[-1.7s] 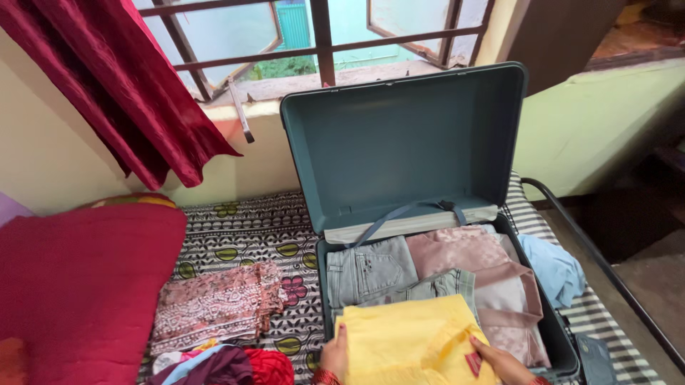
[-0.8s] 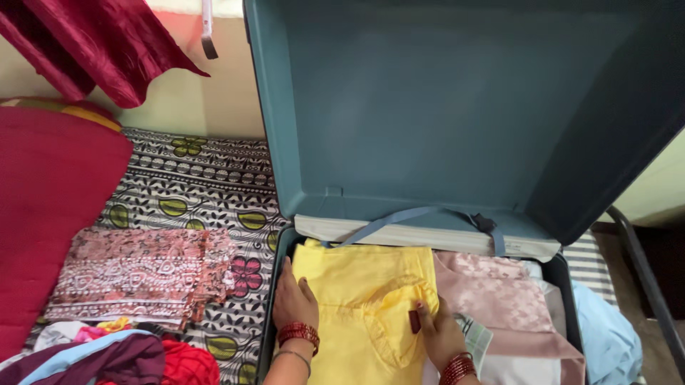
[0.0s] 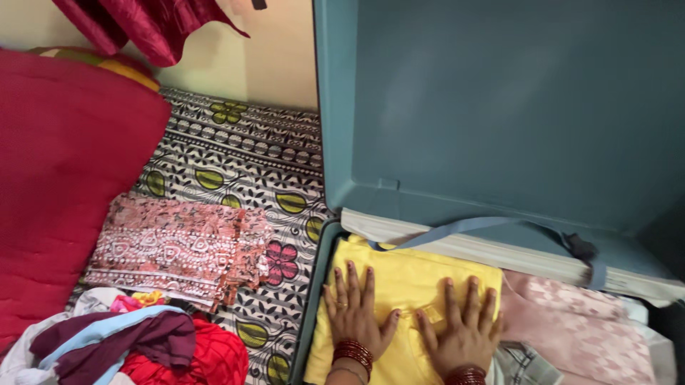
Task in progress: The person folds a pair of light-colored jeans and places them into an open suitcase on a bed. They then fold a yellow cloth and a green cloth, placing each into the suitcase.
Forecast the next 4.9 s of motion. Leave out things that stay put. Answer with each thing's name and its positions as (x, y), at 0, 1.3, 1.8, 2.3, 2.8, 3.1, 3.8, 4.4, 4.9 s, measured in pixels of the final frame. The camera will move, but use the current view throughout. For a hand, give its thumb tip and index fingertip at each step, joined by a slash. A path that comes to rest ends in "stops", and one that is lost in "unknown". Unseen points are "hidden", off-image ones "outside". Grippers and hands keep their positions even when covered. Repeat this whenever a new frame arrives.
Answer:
folded yellow shirt: (407, 319) (417, 319) (420, 308) (411, 327) stops
left hand: (397, 308)/(367, 265) (405, 365)/(367, 310) (405, 356)/(366, 308) (394, 376)/(362, 312) outside outside outside outside outside
right hand: (420, 315)/(450, 281) (398, 361)/(422, 312) (405, 353)/(423, 313) (402, 355)/(424, 309) outside outside outside outside outside

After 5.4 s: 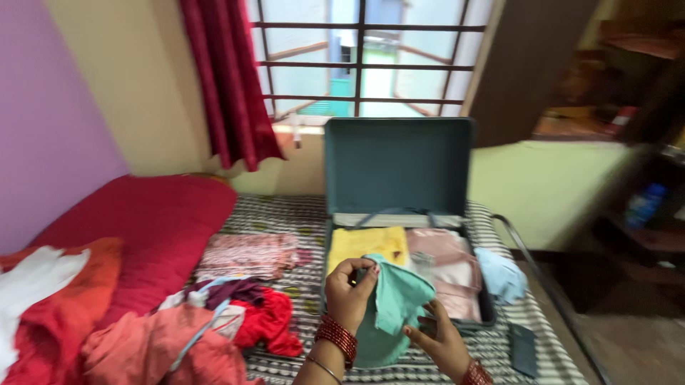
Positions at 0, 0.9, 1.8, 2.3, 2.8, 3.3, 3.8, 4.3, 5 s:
mint green cloth: (390, 310) (474, 327) (515, 382) (508, 359) (502, 361) (516, 357) (501, 364) (515, 360) (526, 373)
left hand: (376, 269)/(373, 268) (487, 375)/(472, 356) (509, 308)/(515, 311) (533, 309)/(529, 314) (529, 336)/(514, 313) (502, 312)/(513, 311) (510, 333)/(506, 322) (510, 322)/(510, 317) (525, 330)/(532, 335)
right hand: (411, 329)/(422, 300) (500, 285)/(497, 288) (530, 307)/(529, 295) (540, 331)/(529, 320) (549, 324)/(539, 328) (536, 340)/(538, 329) (556, 335)/(542, 326) (551, 351)/(542, 342) (558, 333)/(546, 329)

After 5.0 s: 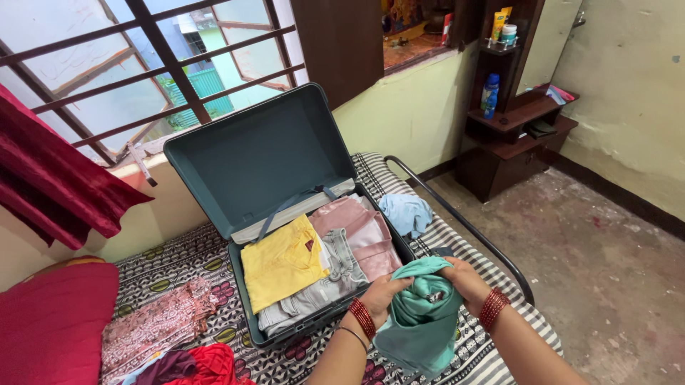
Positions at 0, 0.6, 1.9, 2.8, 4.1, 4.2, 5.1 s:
mint green cloth: (422, 314) (404, 308) (407, 311) (414, 310) (430, 315) (430, 311) (419, 304)
left hand: (409, 279)/(417, 280) (387, 261)/(398, 258) (411, 268)/(410, 267) (408, 263)/(410, 259) (437, 283)/(440, 274) (427, 276)/(432, 270) (406, 268)/(415, 266)
right hand: (436, 268)/(427, 268) (428, 258)/(423, 260) (420, 271)/(418, 265) (546, 265)/(543, 264) (443, 250)/(440, 255) (447, 248)/(436, 245) (451, 264)/(449, 260)

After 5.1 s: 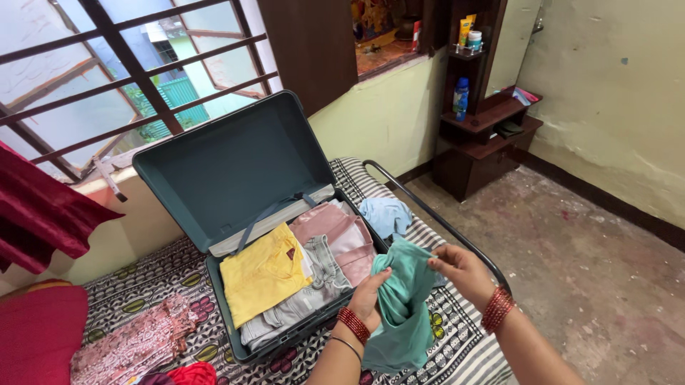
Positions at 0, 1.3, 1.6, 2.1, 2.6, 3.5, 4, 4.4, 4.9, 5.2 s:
mint green cloth: (402, 305) (388, 313) (394, 316) (403, 303) (399, 302) (385, 313) (402, 310) (393, 313) (392, 324) (395, 312)
left hand: (388, 270)/(397, 268) (368, 264)/(388, 260) (373, 267)/(388, 265) (389, 284)/(382, 286) (381, 273)/(379, 274) (391, 267)/(389, 263) (367, 292)/(370, 292) (370, 274)/(374, 274) (385, 282)/(384, 278) (386, 304)/(369, 279)
right hand: (431, 263)/(428, 259) (393, 288)/(393, 271) (400, 276)/(400, 272) (409, 262)/(408, 263) (411, 263)/(408, 266) (397, 280)/(390, 272) (406, 263)/(396, 262) (419, 271)/(412, 263) (398, 293)/(395, 283) (399, 276)/(389, 265)

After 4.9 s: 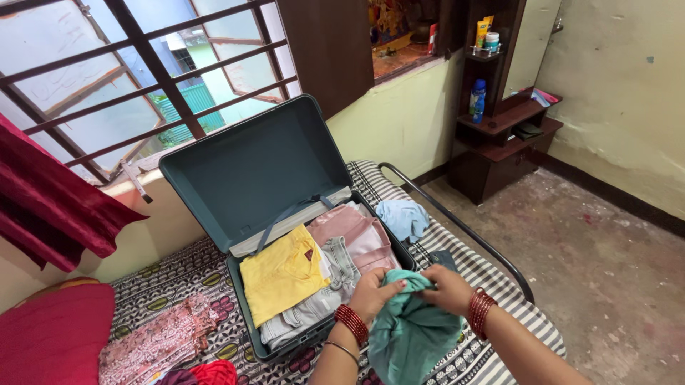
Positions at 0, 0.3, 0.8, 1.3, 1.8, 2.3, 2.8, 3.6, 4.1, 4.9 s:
mint green cloth: (411, 325) (414, 313) (405, 311) (400, 320) (410, 322) (409, 324) (405, 322) (391, 316) (403, 327) (395, 319)
left hand: (405, 282)/(403, 279) (405, 305)/(388, 279) (380, 273)/(383, 273) (395, 293)/(386, 281) (397, 296)/(398, 295) (385, 282)/(396, 278) (369, 277)/(384, 273) (378, 282)/(379, 272) (407, 302)/(404, 289) (361, 279)/(379, 269)
right hand: (417, 294)/(414, 284) (418, 277)/(408, 266) (410, 283)/(405, 270) (416, 273)/(407, 260) (419, 273)/(407, 258) (415, 272)/(404, 262) (406, 276)/(401, 267) (406, 273)/(403, 275) (404, 270)/(401, 272) (401, 288)/(398, 281)

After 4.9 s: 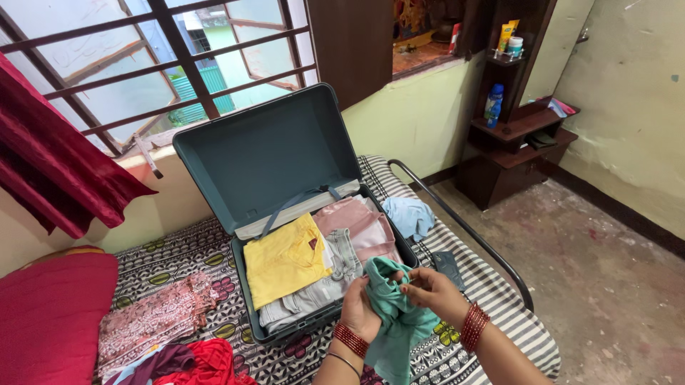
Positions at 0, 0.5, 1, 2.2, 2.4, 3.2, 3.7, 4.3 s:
mint green cloth: (398, 318) (395, 312) (391, 310) (409, 286) (398, 311) (413, 323) (385, 319) (386, 318)
left hand: (367, 276)/(385, 268) (372, 274)/(380, 268) (367, 274)/(379, 268) (369, 283)/(383, 283) (363, 274)/(381, 268) (395, 313)/(385, 295) (358, 282)/(371, 279) (355, 276)/(372, 273)
right hand: (405, 288)/(403, 281) (408, 283)/(403, 277) (411, 273)/(408, 261) (442, 225)/(437, 212) (418, 278)/(418, 260) (422, 270)/(415, 271) (412, 276)/(408, 266) (409, 291)/(405, 284)

